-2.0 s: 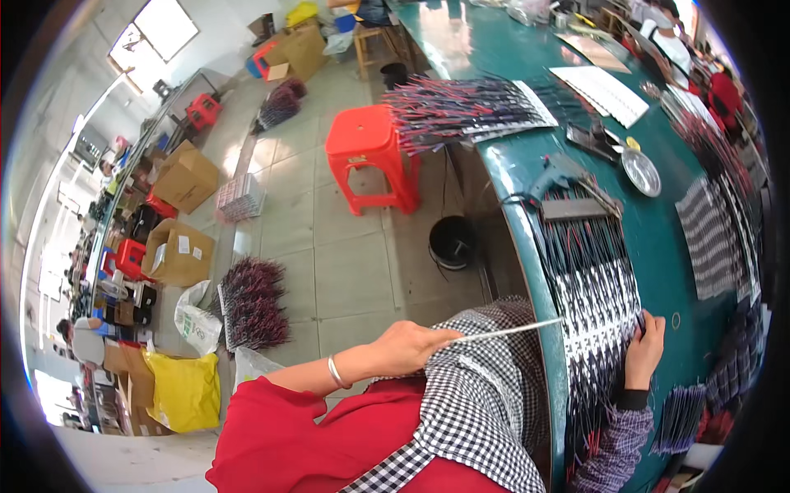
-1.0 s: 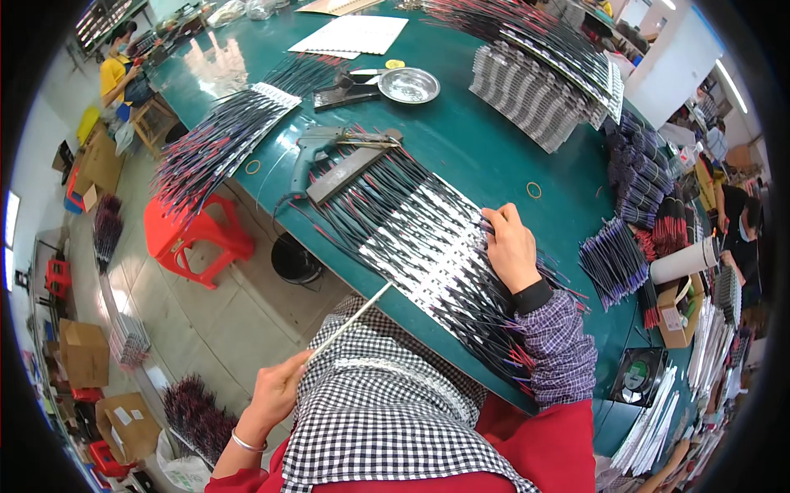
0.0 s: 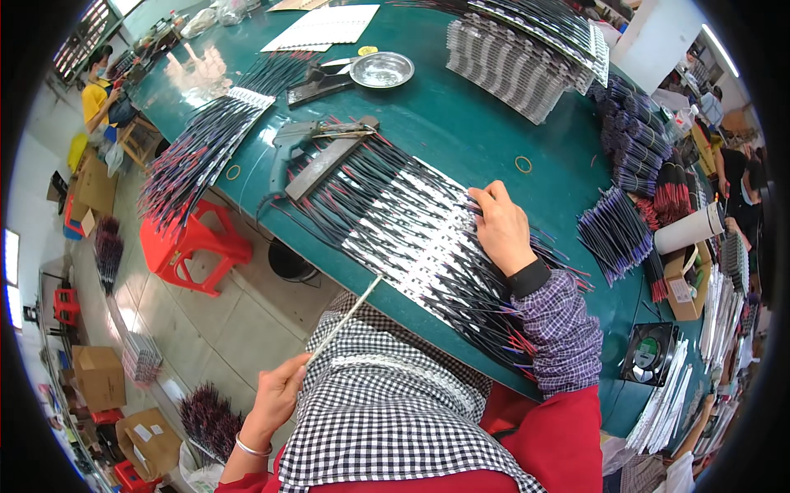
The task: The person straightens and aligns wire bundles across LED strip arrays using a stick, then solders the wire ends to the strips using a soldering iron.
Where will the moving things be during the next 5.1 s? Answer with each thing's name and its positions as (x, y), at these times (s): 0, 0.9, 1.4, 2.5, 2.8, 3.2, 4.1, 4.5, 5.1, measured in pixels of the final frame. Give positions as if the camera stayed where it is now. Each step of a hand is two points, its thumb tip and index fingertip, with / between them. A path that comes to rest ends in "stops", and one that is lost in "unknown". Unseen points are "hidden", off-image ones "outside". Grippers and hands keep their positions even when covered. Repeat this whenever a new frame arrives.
thin white stick: (344, 318) (394, 259) (425, 214) (479, 297) (459, 300) (441, 225) (447, 224) (445, 226) (441, 228)
left hand: (301, 369)/(308, 357) (367, 297)/(375, 305) (397, 275)/(393, 273) (415, 334)/(443, 298) (372, 337)/(414, 301) (387, 290)/(410, 245) (416, 284)/(433, 245) (406, 289)/(428, 246) (401, 292)/(426, 250)
right hand: (481, 214)/(475, 194) (476, 217)/(470, 199) (481, 219)/(472, 198) (487, 219)/(486, 198) (499, 220)/(495, 197) (506, 228)/(504, 206) (485, 240)/(477, 218) (485, 239)/(479, 217) (481, 250)/(472, 226)

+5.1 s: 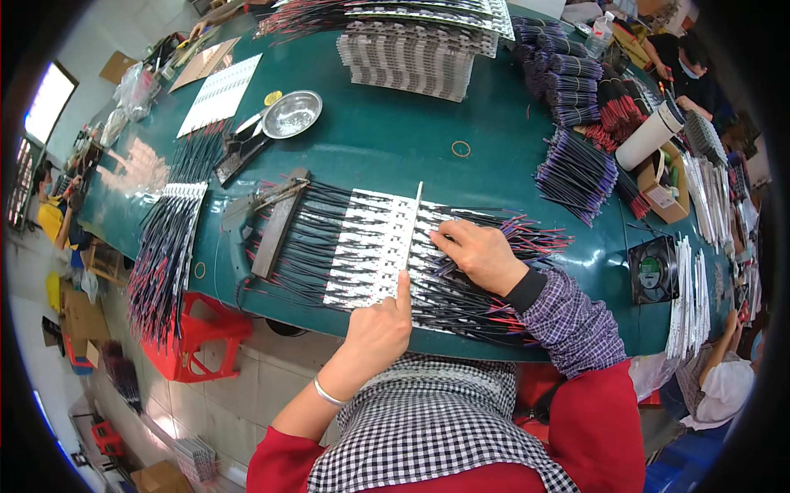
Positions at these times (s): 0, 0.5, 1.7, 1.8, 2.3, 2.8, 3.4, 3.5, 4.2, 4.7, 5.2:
thin white stick: (407, 246) (398, 250) (337, 217) (342, 215) (322, 225) (311, 217) (305, 227) stops
teal soldering gun: (237, 212) (237, 212) (237, 212) (237, 212) (237, 212) (237, 212) (237, 212) (237, 212) (217, 223) (300, 281) (351, 252)
handful of purple-tipped black wires: hidden hidden (566, 196) (569, 194) (573, 184) (616, 180) (604, 168) (580, 149) (472, 183) (456, 213) (456, 213)
left hand: (395, 320)/(401, 273) (388, 315)/(388, 273) (331, 274)/(330, 241) (327, 277)/(332, 240) (303, 289)/(312, 249) (299, 265)/(298, 242) (249, 258)/(238, 245) (243, 260)/(227, 249) (241, 258)/(220, 249) (334, 316)/(316, 291) (368, 286)/(358, 271)
right hand: (453, 252)/(434, 234) (454, 264)/(431, 244) (562, 213)/(563, 202) (564, 211)/(564, 202) (570, 205)/(570, 190) (615, 168)/(611, 170) (587, 162)/(594, 160) (560, 151)/(563, 135) (441, 189)/(441, 182) (442, 221)/(424, 204) (433, 223)/(425, 213)

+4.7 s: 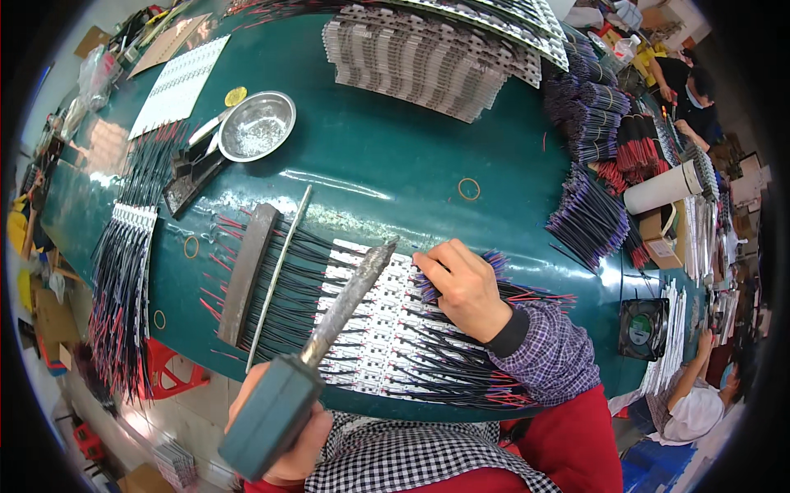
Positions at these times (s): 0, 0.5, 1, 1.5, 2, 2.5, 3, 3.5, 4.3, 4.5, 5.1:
teal soldering gun: (284, 397) (337, 338) (351, 331) (345, 331) (343, 331) (349, 330) (339, 334) (351, 335) (266, 339) (274, 328) (276, 329)
handful of purple-tipped black wires: (459, 275) (460, 276) (459, 276) (460, 277) (459, 277) (459, 280) (456, 276) (458, 281) (500, 301) (501, 266) (511, 213)
left hand: (323, 410)/(299, 382) (356, 365)/(342, 345) (364, 360)/(353, 343) (360, 362)/(348, 344) (360, 360)/(349, 342) (363, 358)/(353, 345) (356, 363)/(346, 343) (362, 362)/(353, 357) (307, 371)/(284, 326) (314, 365)/(294, 322) (311, 356)/(291, 320)
right hand: (439, 276)/(421, 258) (430, 281)/(421, 269) (429, 281)/(422, 269) (432, 284)/(421, 270) (429, 282)/(422, 270) (427, 284)/(422, 268) (432, 282)/(422, 270) (427, 284)/(421, 270) (469, 282)/(452, 245) (478, 265)/(453, 221) (474, 220)/(479, 212)

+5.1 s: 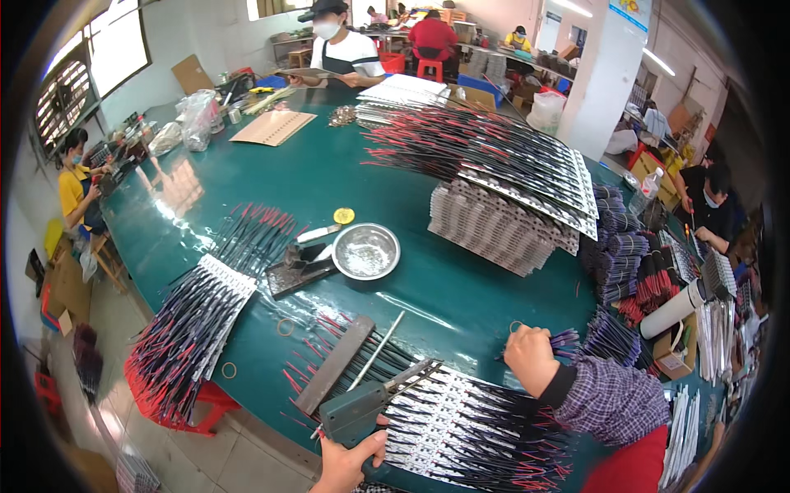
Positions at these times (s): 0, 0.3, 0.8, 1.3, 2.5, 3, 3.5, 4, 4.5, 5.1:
teal soldering gun: (358, 408) (361, 409) (346, 403) (266, 350) (381, 433) (398, 438) (401, 441) (394, 440) (396, 442) (404, 437)
handful of purple-tipped black wires: (546, 346) (535, 342) (516, 368) (499, 402) (496, 400) (496, 402) stops
left hand: (380, 434)/(367, 405) (387, 433)/(384, 422) (362, 432)/(361, 408) (295, 395)/(274, 340) (394, 459)/(386, 435) (409, 459)/(404, 447) (406, 461)/(403, 450) (401, 460)/(396, 452) (403, 462)/(399, 451) (408, 457)/(402, 448)
right hand: (517, 351)/(521, 345) (510, 349)/(513, 341) (490, 373)/(487, 358) (477, 399)/(467, 379) (477, 401)/(471, 387) (476, 405)/(473, 391) (474, 407)/(469, 389) (473, 408)/(472, 393) (481, 408)/(469, 389) (470, 411)/(470, 396)

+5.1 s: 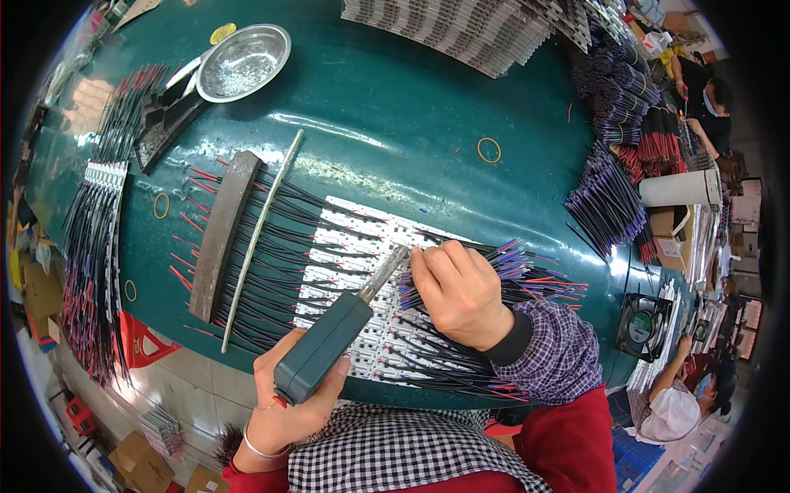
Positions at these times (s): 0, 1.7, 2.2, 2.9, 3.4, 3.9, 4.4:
teal soldering gun: (333, 334) (336, 338) (317, 341) (321, 333) (324, 343) (331, 344) (319, 352)

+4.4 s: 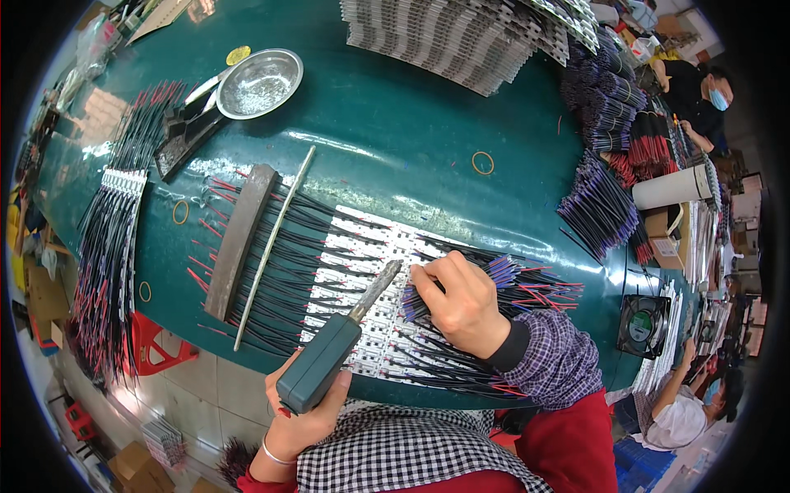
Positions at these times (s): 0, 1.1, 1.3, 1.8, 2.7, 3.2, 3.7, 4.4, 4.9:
teal soldering gun: (327, 351) (318, 358) (311, 356) (320, 361) (320, 369) (330, 368) (333, 367) (304, 373) (328, 375)
handful of purple-tipped black wires: (459, 286) (460, 289) (467, 306) (459, 302) (455, 301) (455, 303) (456, 302) (459, 318) (455, 320)
left hand: (344, 377)/(337, 362) (340, 385)/(328, 360) (338, 381)/(326, 371) (340, 383)/(331, 368) (340, 392)/(331, 377) (344, 392)/(337, 377) (345, 396)/(335, 385) (329, 401)/(314, 370) (344, 397)/(334, 382)
right hand: (428, 292)/(423, 271) (428, 298)/(422, 276) (436, 302)/(418, 270) (434, 305)/(414, 279) (425, 307)/(416, 285) (425, 308)/(419, 289) (423, 315)/(419, 296) (434, 312)/(411, 281) (427, 322)/(411, 297)

